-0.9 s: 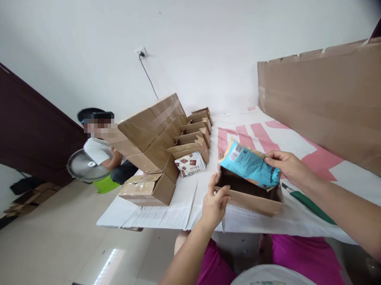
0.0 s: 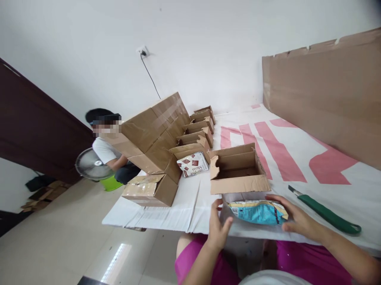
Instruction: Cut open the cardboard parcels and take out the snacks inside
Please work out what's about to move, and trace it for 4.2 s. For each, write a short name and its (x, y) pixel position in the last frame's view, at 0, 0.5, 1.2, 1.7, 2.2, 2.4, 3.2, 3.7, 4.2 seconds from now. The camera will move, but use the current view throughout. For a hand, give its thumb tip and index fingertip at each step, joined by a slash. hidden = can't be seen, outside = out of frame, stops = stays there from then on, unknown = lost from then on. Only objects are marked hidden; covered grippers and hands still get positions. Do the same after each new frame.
small open cardboard box: (238, 170) (238, 170) (224, 173) (216, 179) (206, 178) (188, 171) (189, 165) (192, 155) (192, 155)
blue snack bag: (257, 212) (234, 148) (248, 211) (236, 214) (237, 214) (237, 213) (237, 214) stops
left hand: (230, 215)/(221, 199) (223, 159)/(215, 153) (217, 193)/(207, 184) (202, 199)/(187, 188) (180, 199)/(185, 185) (176, 196)/(168, 183) (202, 176)/(184, 173) (204, 167)/(188, 164) unknown
right hand: (276, 223)/(265, 197) (250, 156)/(251, 146) (264, 196)/(251, 198) (249, 208)/(242, 201) (251, 210)/(244, 200) (251, 210)/(243, 200) (250, 211)/(243, 202) stops

